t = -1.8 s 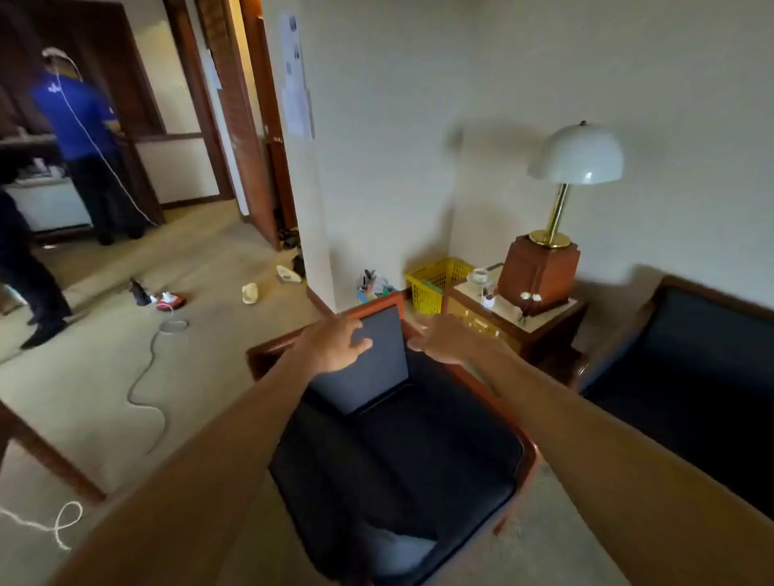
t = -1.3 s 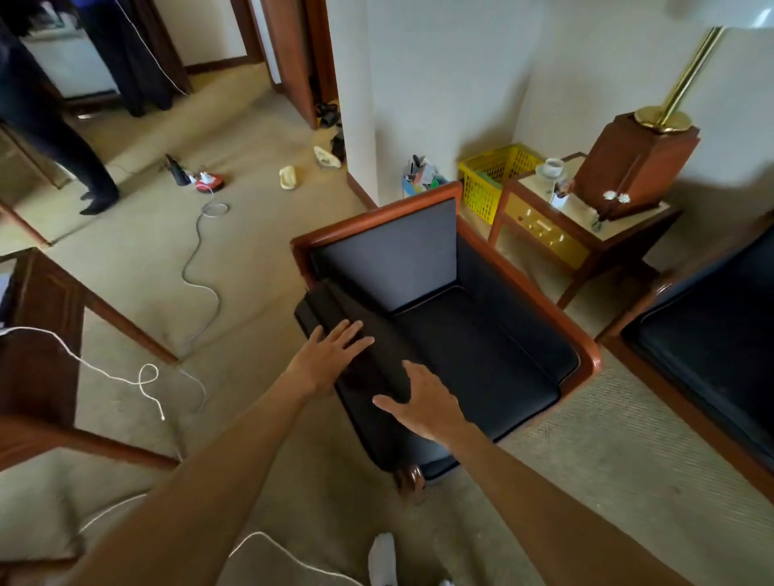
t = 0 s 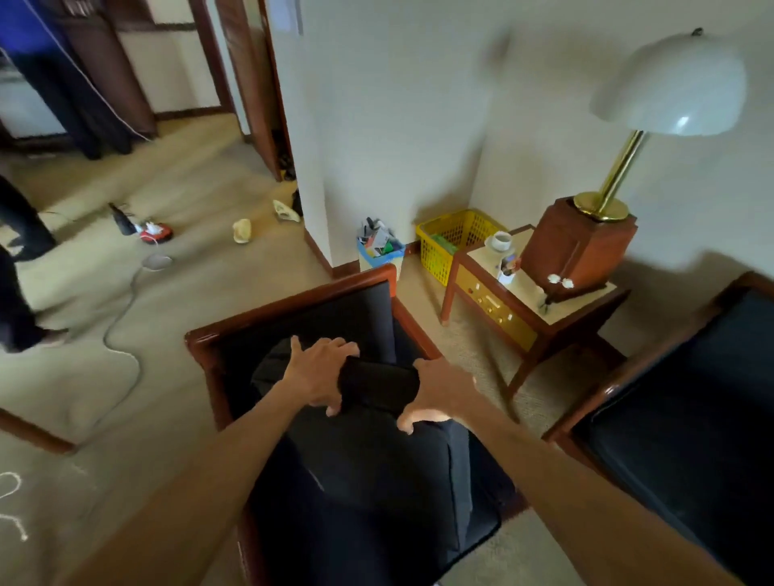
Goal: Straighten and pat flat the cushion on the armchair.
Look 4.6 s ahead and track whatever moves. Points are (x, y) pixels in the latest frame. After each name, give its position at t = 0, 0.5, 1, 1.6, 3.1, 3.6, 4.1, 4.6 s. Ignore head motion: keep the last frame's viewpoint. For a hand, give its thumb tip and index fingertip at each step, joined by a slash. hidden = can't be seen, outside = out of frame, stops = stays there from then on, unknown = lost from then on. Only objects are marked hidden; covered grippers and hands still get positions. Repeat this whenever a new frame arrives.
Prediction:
black rectangular cushion: (369, 435) (396, 409) (395, 403) (376, 416) (343, 369) (339, 359) (332, 356) (328, 350)
left hand: (336, 414)/(355, 356) (372, 418)/(369, 343) (385, 395)/(383, 330) (318, 416)/(314, 352) (310, 387)/(300, 351) (311, 379)/(300, 346) (305, 381)/(291, 345) (286, 388)/(276, 328)
right hand: (403, 430)/(418, 386) (411, 354)/(419, 327) (438, 426)/(448, 385) (378, 418)/(378, 368) (386, 359)/(365, 326) (385, 351)/(364, 321) (376, 345)/(355, 314) (378, 344)/(361, 311)

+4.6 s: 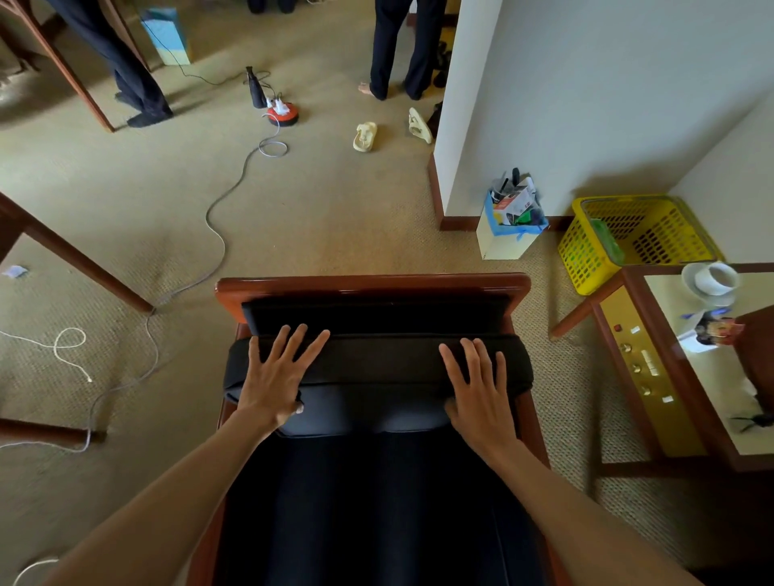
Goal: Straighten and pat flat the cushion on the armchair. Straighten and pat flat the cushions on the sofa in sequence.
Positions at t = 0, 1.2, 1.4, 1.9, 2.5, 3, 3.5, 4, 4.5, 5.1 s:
left hand: (306, 411)/(320, 327) (387, 301)/(367, 281) (552, 245)/(506, 222) unknown
right hand: (454, 404)/(449, 347) (483, 316)/(465, 289) (662, 277)/(618, 229) unknown

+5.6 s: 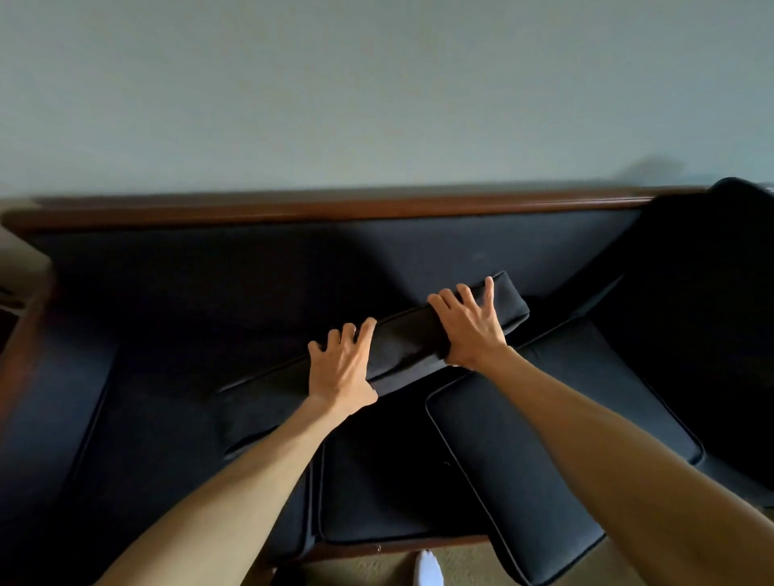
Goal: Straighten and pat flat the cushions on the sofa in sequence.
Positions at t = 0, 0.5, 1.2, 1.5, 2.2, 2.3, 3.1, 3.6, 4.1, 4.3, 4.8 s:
black rectangular cushion: (369, 369) (239, 351) (208, 348) (189, 345) (203, 321) (205, 316) (214, 314) (218, 311) (211, 308) (204, 294) (204, 294)
left hand: (363, 394)/(367, 323) (173, 362)/(190, 285) (101, 343)/(127, 272) (72, 339)/(104, 272) (97, 306)/(122, 238) (103, 297)/(119, 227) (82, 275)/(111, 223) (103, 285)/(104, 218) (109, 270)/(107, 227) (152, 256)/(153, 229) (470, 307)/(466, 278)
right hand: (445, 360)/(435, 299) (259, 344)/(265, 285) (201, 333)/(215, 279) (177, 337)/(192, 286) (189, 297)/(197, 232) (195, 289)/(194, 225) (211, 278)/(198, 220) (217, 272)/(202, 217) (212, 269)/(204, 225) (220, 255)/(219, 231) (533, 307)/(514, 283)

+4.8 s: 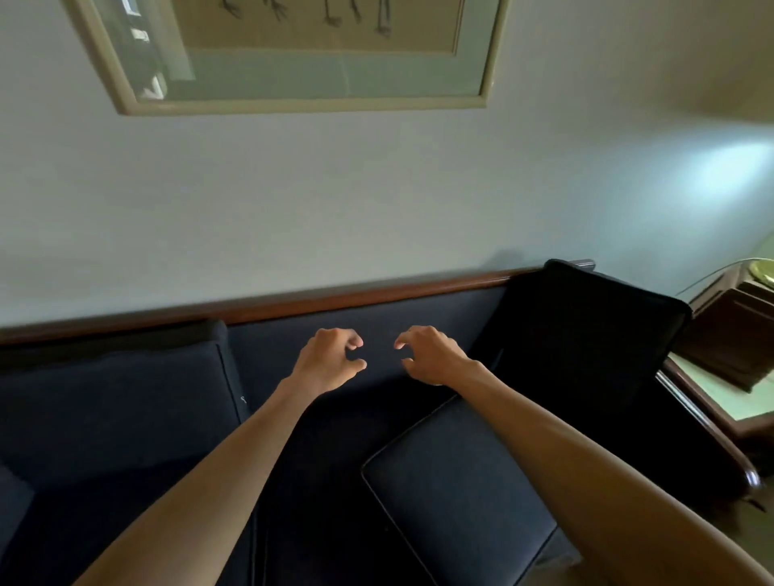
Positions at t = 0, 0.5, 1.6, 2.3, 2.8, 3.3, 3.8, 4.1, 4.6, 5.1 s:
black rectangular cushion: (466, 489) (466, 489) (462, 482) (464, 453) (454, 412) (436, 394) (368, 388) (352, 388) (350, 383) (348, 375)
left hand: (365, 365)/(362, 347) (542, 476)/(527, 456) outside/(524, 535) (508, 503)/(492, 436) (476, 437)/(451, 388) (433, 398)/(423, 351) (343, 369)/(347, 327) (317, 366)/(324, 324) (313, 358)/(320, 318) (312, 347)/(318, 303)
right hand: (408, 360)/(396, 346) (588, 474)/(570, 461) (549, 494)/(547, 513) (550, 468)/(539, 404) (520, 409)/(495, 359) (491, 373)/(469, 336) (414, 361)/(405, 333) (390, 356)/(379, 327) (384, 348)/(372, 317) (378, 337)/(372, 296)

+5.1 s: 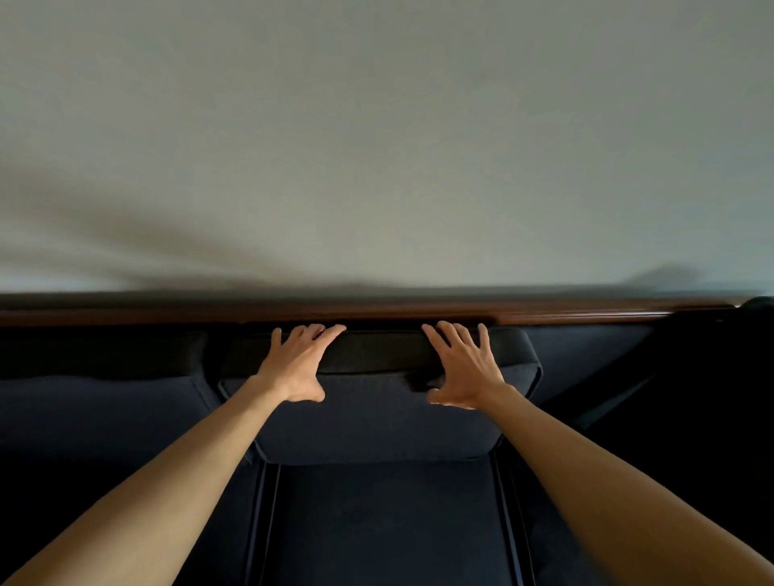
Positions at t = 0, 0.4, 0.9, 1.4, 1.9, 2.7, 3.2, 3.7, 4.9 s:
black rectangular cushion: (379, 399) (379, 400) (372, 404) (359, 395) stops
black rectangular cushion: (708, 423) (708, 423) (708, 423) (708, 423) (694, 450) (700, 475) (710, 485) (685, 480) (624, 506)
left hand: (322, 397)/(341, 322) (352, 390)/(355, 322) (378, 390)/(378, 335) (760, 369)/(740, 344) outside outside outside outside (695, 564)/(681, 464)
right hand: (424, 395)/(427, 322) (423, 386)/(428, 319) (456, 390)/(456, 328) outside outside outside outside outside outside

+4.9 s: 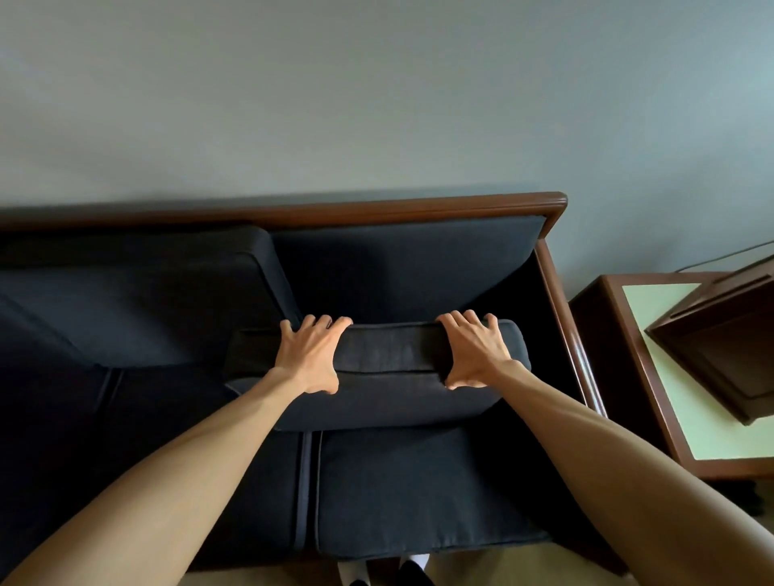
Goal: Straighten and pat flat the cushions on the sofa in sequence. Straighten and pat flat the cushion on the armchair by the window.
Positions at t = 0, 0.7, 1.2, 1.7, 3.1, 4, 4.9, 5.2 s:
black rectangular cushion: (381, 381) (420, 317) (417, 298) (416, 294) (700, 533) hidden hidden hidden
left hand: (329, 390)/(346, 320) (378, 312)/(397, 259) (378, 281)/(390, 234) (379, 275)/(392, 227) unknown
right hand: (450, 389)/(442, 324) (484, 317)/(482, 260) (481, 285)/(480, 232) (478, 274)/(474, 224) unknown

